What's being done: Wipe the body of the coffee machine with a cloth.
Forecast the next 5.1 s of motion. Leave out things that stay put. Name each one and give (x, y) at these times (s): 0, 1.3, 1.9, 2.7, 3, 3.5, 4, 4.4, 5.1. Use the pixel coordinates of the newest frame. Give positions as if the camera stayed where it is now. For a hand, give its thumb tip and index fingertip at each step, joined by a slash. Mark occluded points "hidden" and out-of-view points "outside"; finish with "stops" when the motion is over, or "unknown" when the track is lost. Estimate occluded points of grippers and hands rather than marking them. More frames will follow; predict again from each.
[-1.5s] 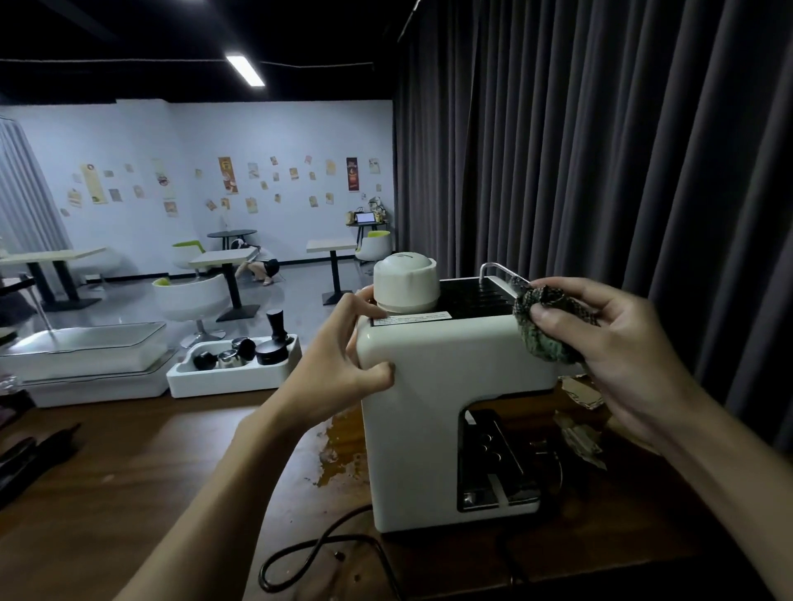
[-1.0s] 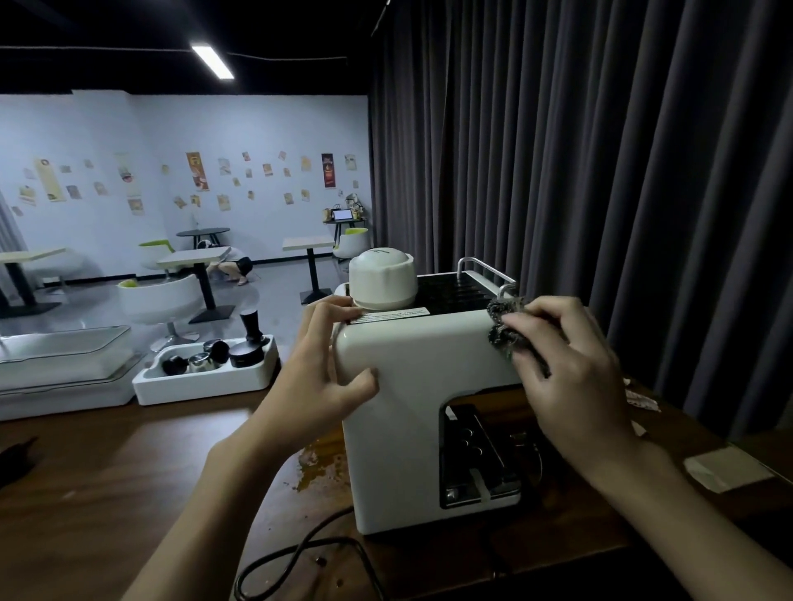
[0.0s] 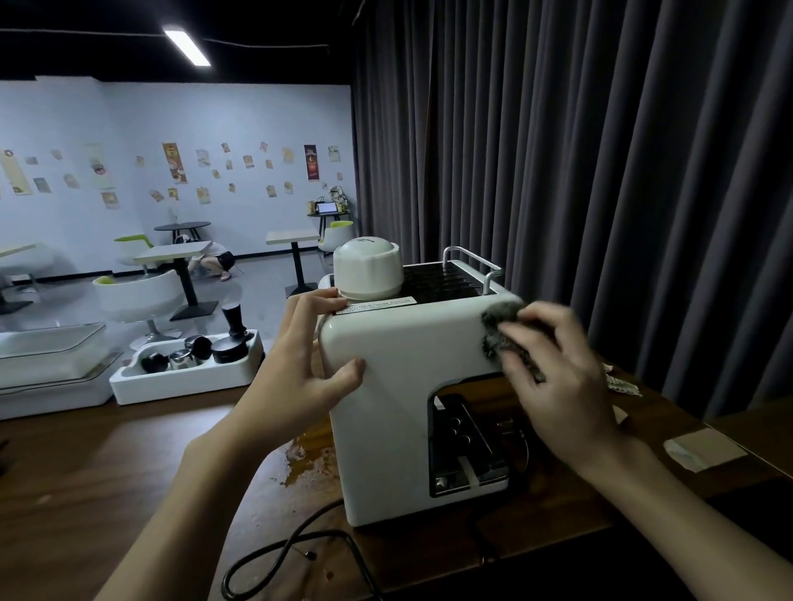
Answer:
green cleaning cloth: (508, 335) (476, 325) (448, 333) (368, 349) (434, 348) (441, 355) (422, 375) (386, 403) (411, 408)
left hand: (368, 362)/(352, 305) (333, 331)/(355, 304) (336, 329)/(355, 305) (318, 326)/(350, 299) (319, 324)/(351, 298) (337, 337)/(352, 302) (350, 340)/(360, 303) (357, 343)/(366, 301) (359, 345)/(367, 302)
right hand: (510, 342)/(510, 318) (472, 324)/(479, 301) (439, 330)/(458, 324) (369, 363)/(371, 344) (428, 350)/(436, 337) (438, 358)/(445, 343) (422, 380)/(430, 362) (365, 415)/(392, 382) (405, 426)/(416, 396)

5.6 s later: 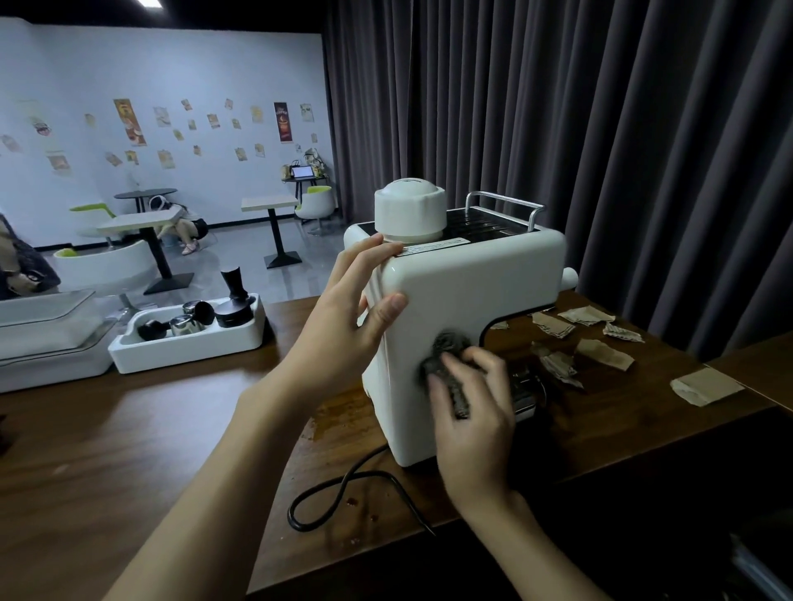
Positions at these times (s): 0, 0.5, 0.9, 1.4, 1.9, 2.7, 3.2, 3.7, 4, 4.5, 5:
green cleaning cloth: (446, 368) (443, 397) (426, 429) (455, 433) (458, 443) (500, 423) (444, 447) (476, 434) (472, 435) (532, 428) (520, 412)
left hand: (405, 289)/(406, 247) (419, 309)/(403, 246) (420, 315)/(401, 244) (418, 319)/(398, 241) (418, 320)/(398, 242) (420, 324)/(400, 246) (406, 344)/(384, 269) (470, 439)/(455, 417) (457, 437)/(448, 397) (409, 367)/(401, 275) (406, 357)/(403, 248)
right hand: (438, 376)/(446, 354) (436, 404)/(444, 386) (416, 436)/(423, 421) (444, 435)/(454, 420) (449, 449)/(459, 429) (488, 423)/(499, 413) (430, 452)/(458, 402) (487, 434)/(490, 410) (489, 449)/(484, 406) (525, 430)/(539, 416) (506, 429)/(524, 396)

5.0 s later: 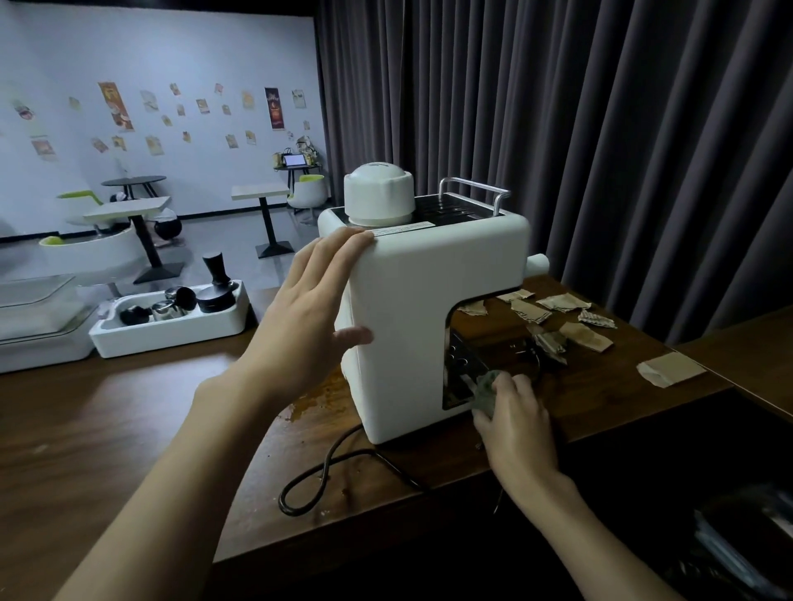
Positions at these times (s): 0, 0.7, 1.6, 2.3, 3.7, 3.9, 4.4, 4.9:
green cleaning cloth: (489, 393) (479, 398) (435, 416) (420, 400) (388, 315) (401, 299) (417, 258) (521, 227)
left hand: (373, 338)/(369, 231) (373, 338)/(368, 233) (367, 340)/(366, 233) (368, 339)/(368, 231) (359, 329)/(357, 225) (338, 319)/(359, 229) (340, 306)/(362, 234) (369, 258)/(368, 238)
right hand: (475, 409)/(494, 378) (460, 416)/(478, 399) (422, 425)/(439, 403) (403, 411)/(414, 390) (382, 322)/(387, 298) (398, 308)/(400, 283) (410, 274)/(405, 244) (517, 236)/(512, 210)

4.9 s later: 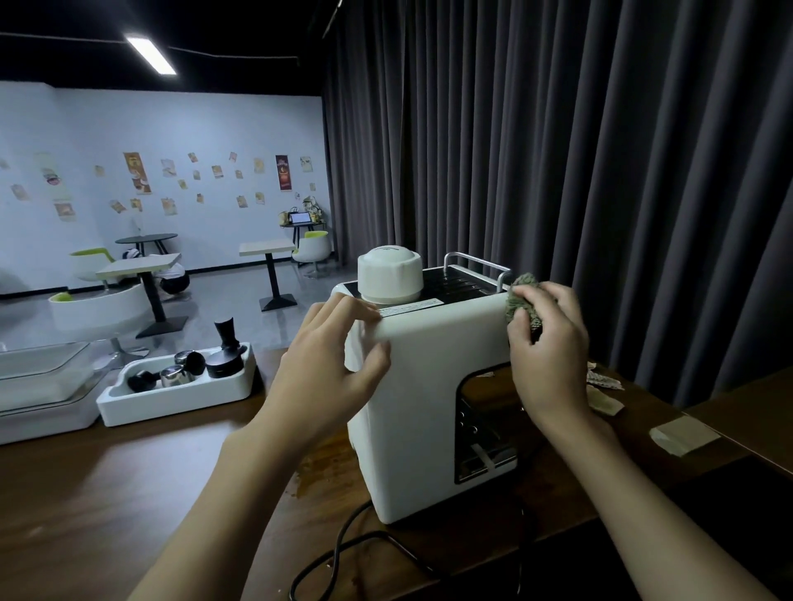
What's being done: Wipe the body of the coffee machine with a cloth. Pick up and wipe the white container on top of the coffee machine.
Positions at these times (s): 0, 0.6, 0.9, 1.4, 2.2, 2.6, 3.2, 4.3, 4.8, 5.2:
green cleaning cloth: (524, 304) (469, 285) (473, 288) (475, 287) (474, 288) (474, 289) (474, 288) (678, 257) outside outside
round white cap-like container: (389, 274) (392, 273) (390, 275) (394, 269) (391, 269) (390, 269) (392, 265) (590, 285) (717, 369) (726, 373)
left hand: (383, 340)/(382, 319) (409, 275)/(373, 230) (411, 284)/(383, 252) (423, 279)/(377, 233) (420, 283)/(363, 231) (423, 287)/(366, 226) (425, 283)/(366, 224) (631, 328)/(567, 233) (741, 388)/(692, 331) (738, 372)/(687, 342)
right hand: (521, 312)/(514, 287) (461, 286)/(453, 269) (460, 286)/(456, 277) (461, 286)/(457, 276) (461, 288)/(455, 276) (460, 287)/(456, 274) (462, 287)/(456, 275) (666, 257)/(672, 221) (790, 353)/(766, 322) outside/(778, 333)

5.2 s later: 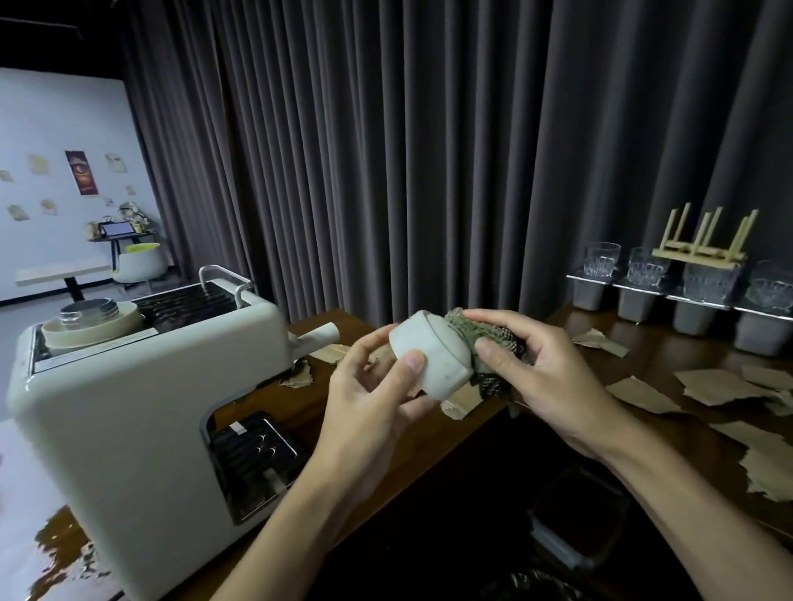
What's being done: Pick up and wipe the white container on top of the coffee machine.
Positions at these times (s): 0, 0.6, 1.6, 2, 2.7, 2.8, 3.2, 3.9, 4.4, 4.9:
green cleaning cloth: (483, 347) (497, 358) (469, 343) (467, 346) (458, 341) (456, 346) (448, 344) (439, 345) (438, 351) (435, 342)
round white cap-like container: (431, 354) (438, 354) (444, 386) (430, 380) (409, 361) (411, 363) (399, 355) (388, 354) stops
left hand: (423, 356)/(407, 330) (425, 349)/(420, 329) (437, 391)/(406, 351) (427, 379)/(400, 363) (400, 358)/(397, 340) (405, 350)/(404, 334) (404, 344)/(386, 328) (403, 352)/(381, 312) (397, 350)/(388, 343) (399, 355)/(399, 346)
right hand: (472, 344)/(457, 313) (485, 356)/(467, 322) (462, 356)/(436, 321) (453, 366)/(438, 327) (438, 360)/(425, 312) (433, 363)/(423, 316) (424, 367)/(418, 316) (413, 367)/(407, 316) (412, 372)/(411, 320) (419, 346)/(403, 312)

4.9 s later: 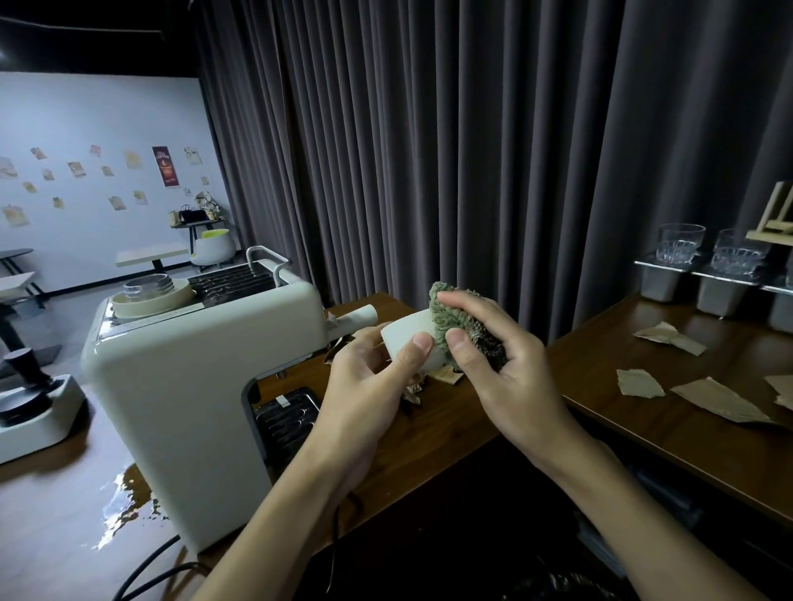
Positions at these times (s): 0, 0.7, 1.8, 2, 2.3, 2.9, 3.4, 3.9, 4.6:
green cleaning cloth: (466, 326) (475, 327) (474, 328) (466, 323) (470, 322) (471, 318) (465, 319) (455, 326) (441, 326)
round white cap-like container: (415, 341) (416, 340) (417, 331) (410, 329) (414, 330) (412, 328) (410, 340) (412, 349) (412, 365)
left hand: (427, 338)/(431, 329) (435, 337)/(397, 317) (432, 332)/(402, 308) (428, 344)/(384, 315) (413, 332)/(395, 311) (409, 336)/(387, 311) (425, 353)/(381, 319) (432, 361)/(385, 310) (431, 410)/(381, 342)
right hand: (449, 329)/(434, 294) (456, 331)/(448, 291) (457, 329)/(455, 285) (448, 328)/(442, 283) (461, 316)/(454, 276) (459, 314)/(452, 273) (453, 314)/(442, 276) (436, 331)/(430, 284) (439, 329)/(427, 297)

